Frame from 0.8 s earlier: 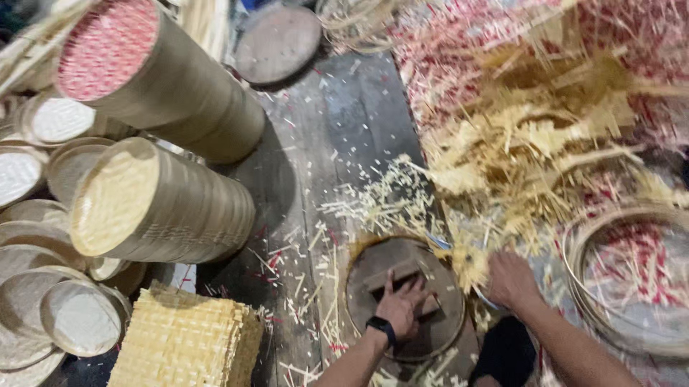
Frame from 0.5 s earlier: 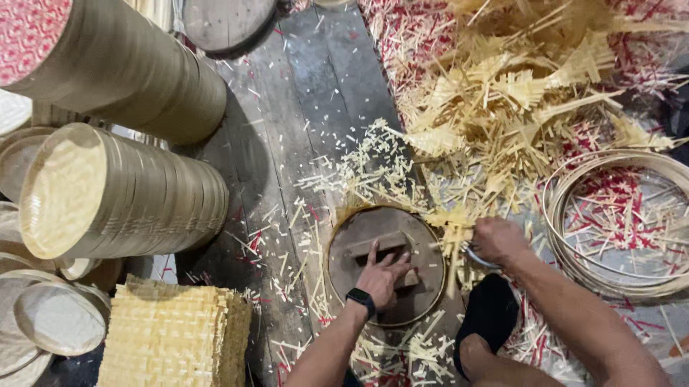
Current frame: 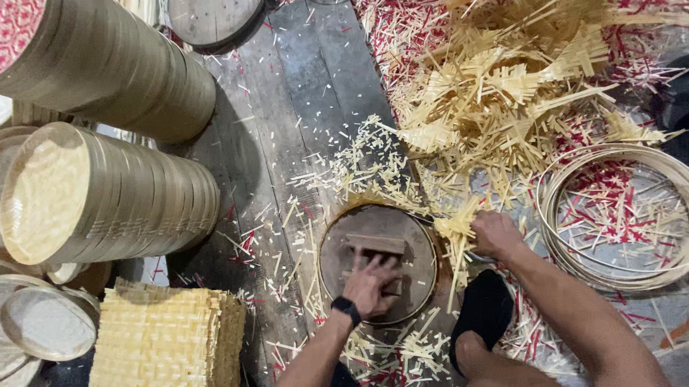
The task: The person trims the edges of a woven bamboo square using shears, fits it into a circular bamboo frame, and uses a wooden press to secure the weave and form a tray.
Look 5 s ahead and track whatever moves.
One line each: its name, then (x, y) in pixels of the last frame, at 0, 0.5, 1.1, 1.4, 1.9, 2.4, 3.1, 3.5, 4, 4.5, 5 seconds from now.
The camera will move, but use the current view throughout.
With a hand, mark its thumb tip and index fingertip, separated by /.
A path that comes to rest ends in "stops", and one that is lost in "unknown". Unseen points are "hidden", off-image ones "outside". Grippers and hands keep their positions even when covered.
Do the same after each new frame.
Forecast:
metal shears: (458, 234) (450, 235) (447, 233) (441, 237) (452, 246) (443, 236) (433, 233) (453, 219) (505, 258) (472, 211) (479, 208)
round wooden press with handles: (378, 264) (372, 263) (369, 256) (371, 269) (372, 272) (370, 272) (369, 271) (370, 271) (370, 271) (371, 271) (372, 277)
round woven bamboo tray: (378, 263) (372, 261) (370, 255) (372, 269) (372, 272) (370, 272) (369, 271) (370, 271) (370, 271) (371, 271) (372, 277)
woven bamboo offcut: (456, 229) (441, 203) (448, 198) (441, 207) (443, 228) (437, 222) (418, 216) (428, 196) (406, 164) stops
left hand: (386, 293)/(394, 266) (396, 242)/(340, 241) (398, 251)/(346, 230) (403, 264)/(354, 234) (407, 286)/(367, 232) (398, 298)/(375, 236) (386, 296)/(389, 249) (383, 298)/(395, 254) (390, 295)/(396, 253) (378, 226)/(378, 214) (388, 217)/(375, 213)
right hand: (471, 245)/(478, 231) (457, 240)/(462, 230) (451, 235)/(461, 219) (446, 240)/(452, 227) (461, 242)/(466, 238) (448, 234)/(453, 231) (444, 238)/(455, 233) (454, 223)/(462, 224) (507, 260)/(524, 259) (474, 237)/(489, 234) (421, 254)/(427, 258)

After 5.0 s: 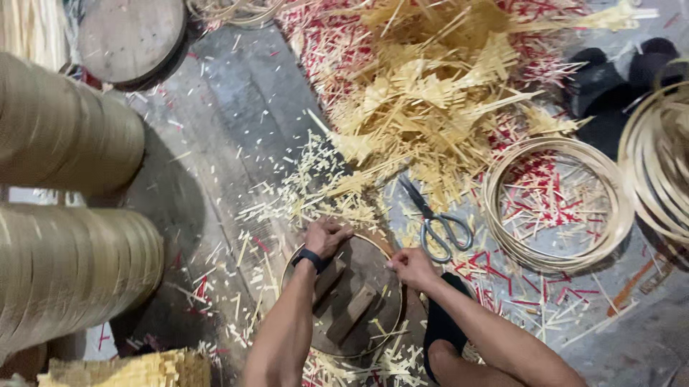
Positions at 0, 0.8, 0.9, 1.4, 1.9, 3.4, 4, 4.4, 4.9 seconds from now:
round wooden press with handles: (343, 295) (343, 282) (343, 282) (344, 282) (342, 262) (334, 246) (365, 270) (385, 275) (365, 259)
round woven bamboo tray: (343, 295) (343, 282) (343, 282) (344, 282) (342, 262) (318, 234) (355, 252) (311, 261) (287, 257)
left hand: (351, 231)/(338, 228) (295, 255)/(292, 256) (293, 257)/(288, 260) (295, 296)/(310, 308) (334, 280)/(349, 288) (303, 294)/(289, 288) (342, 299)/(319, 278) (276, 278)/(271, 260) (200, 264)/(221, 267)
right hand: (389, 263)/(395, 266) (395, 267)/(409, 278) (395, 268)/(410, 279) (394, 269)/(406, 272) (396, 241)/(399, 245) (345, 247)/(350, 241) (370, 265)/(361, 255) (418, 263)/(399, 262) (406, 249)/(381, 256)

